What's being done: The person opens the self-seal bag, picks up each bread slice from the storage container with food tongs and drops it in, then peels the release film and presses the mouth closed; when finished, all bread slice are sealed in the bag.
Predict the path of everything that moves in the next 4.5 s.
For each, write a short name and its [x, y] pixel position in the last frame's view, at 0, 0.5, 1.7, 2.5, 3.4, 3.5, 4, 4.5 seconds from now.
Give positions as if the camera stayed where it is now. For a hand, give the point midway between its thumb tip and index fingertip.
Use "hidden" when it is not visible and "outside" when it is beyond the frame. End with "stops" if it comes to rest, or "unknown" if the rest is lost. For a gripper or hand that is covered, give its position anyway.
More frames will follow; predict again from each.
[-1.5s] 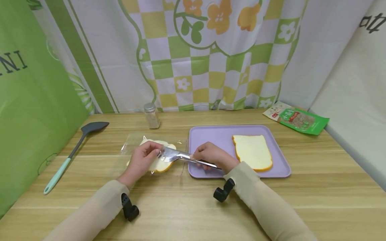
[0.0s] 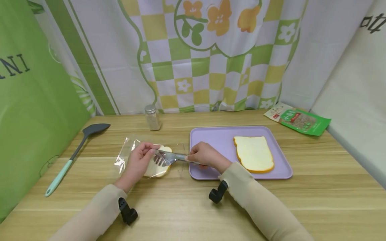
metal food tongs: [180, 157] [181, 157] [186, 158] [186, 159] [186, 167] [187, 167] [189, 162] [187, 161]
clear self-seal bag: [150, 159] [152, 159] [156, 163] [153, 167] [152, 169] [153, 168] [153, 159] [151, 159]
white bread slice: [153, 161] [153, 161] [152, 165] [146, 167] [144, 170] [146, 170] [149, 159] [146, 156]
right hand: [192, 160] [194, 159] [198, 161] [197, 159] [197, 168] [198, 170] [198, 165] [196, 164]

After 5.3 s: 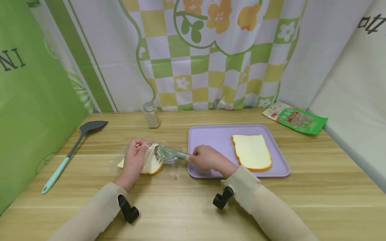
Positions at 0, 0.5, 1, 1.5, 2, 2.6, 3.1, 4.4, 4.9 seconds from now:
metal food tongs: [182, 155] [230, 146] [286, 145] [289, 151] [292, 153] [290, 157] [293, 147] [278, 137] [263, 140]
white bread slice: [252, 152] [252, 152] [252, 152] [252, 152] [252, 152] [251, 152] [252, 144] [236, 141] [227, 145]
right hand: [194, 160] [239, 152] [292, 152] [296, 158] [298, 160] [295, 163] [297, 152] [281, 143] [266, 142]

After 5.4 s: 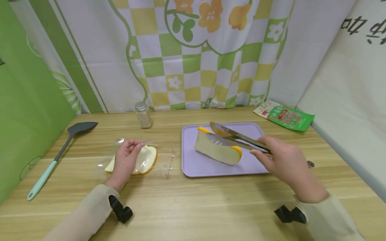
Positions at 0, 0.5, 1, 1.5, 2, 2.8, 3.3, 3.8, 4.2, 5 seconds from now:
metal food tongs: [252, 143] [249, 152] [248, 156] [250, 155] [232, 160] [210, 176] [202, 170] [195, 165] [189, 162] [178, 158]
white bread slice: [218, 147] [213, 150] [213, 150] [218, 144] [198, 147] [176, 169] [168, 166] [161, 163] [156, 161] [147, 159]
right hand: [256, 148] [253, 155] [252, 158] [255, 156] [237, 163] [217, 178] [210, 172] [203, 167] [198, 164] [186, 160]

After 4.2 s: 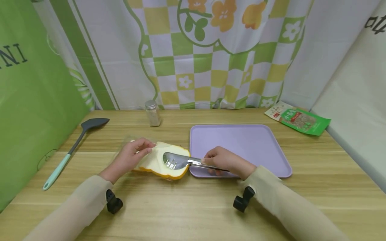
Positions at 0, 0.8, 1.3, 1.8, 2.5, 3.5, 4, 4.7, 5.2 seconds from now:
metal food tongs: [197, 163] [186, 158] [180, 157] [176, 156] [172, 156] [203, 156] [221, 153] [261, 148] [300, 143]
white bread slice: [164, 160] [156, 157] [151, 158] [145, 159] stops
right hand: [206, 164] [194, 160] [188, 158] [183, 158] [179, 158] [210, 158] [227, 155] [266, 151] [304, 149]

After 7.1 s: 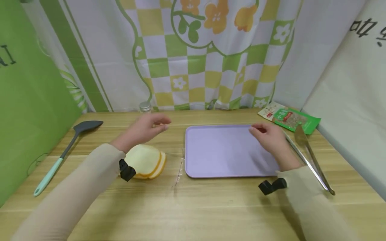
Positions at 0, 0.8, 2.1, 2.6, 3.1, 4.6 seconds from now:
thin clear release film strip: [180, 172] [180, 172] [177, 170] [178, 170] [179, 170] [185, 163]
left hand: [173, 126] [181, 150] [179, 149] [179, 148] [179, 148] [174, 139]
right hand: [253, 127] [187, 144] [183, 150] [183, 148] [183, 148] [202, 157]

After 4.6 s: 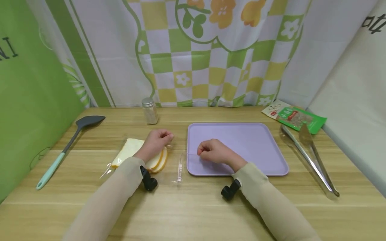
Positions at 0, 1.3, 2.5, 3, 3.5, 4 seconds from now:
clear self-seal bag: [147, 159] [146, 158] [146, 158] [146, 158] [146, 158] [144, 149]
thin clear release film strip: [188, 161] [206, 177] [225, 183] [235, 185] stops
left hand: [176, 136] [176, 135] [176, 134] [176, 134] [176, 134] [169, 124]
right hand: [204, 155] [235, 180] [258, 187] [268, 182] [273, 175] [247, 177]

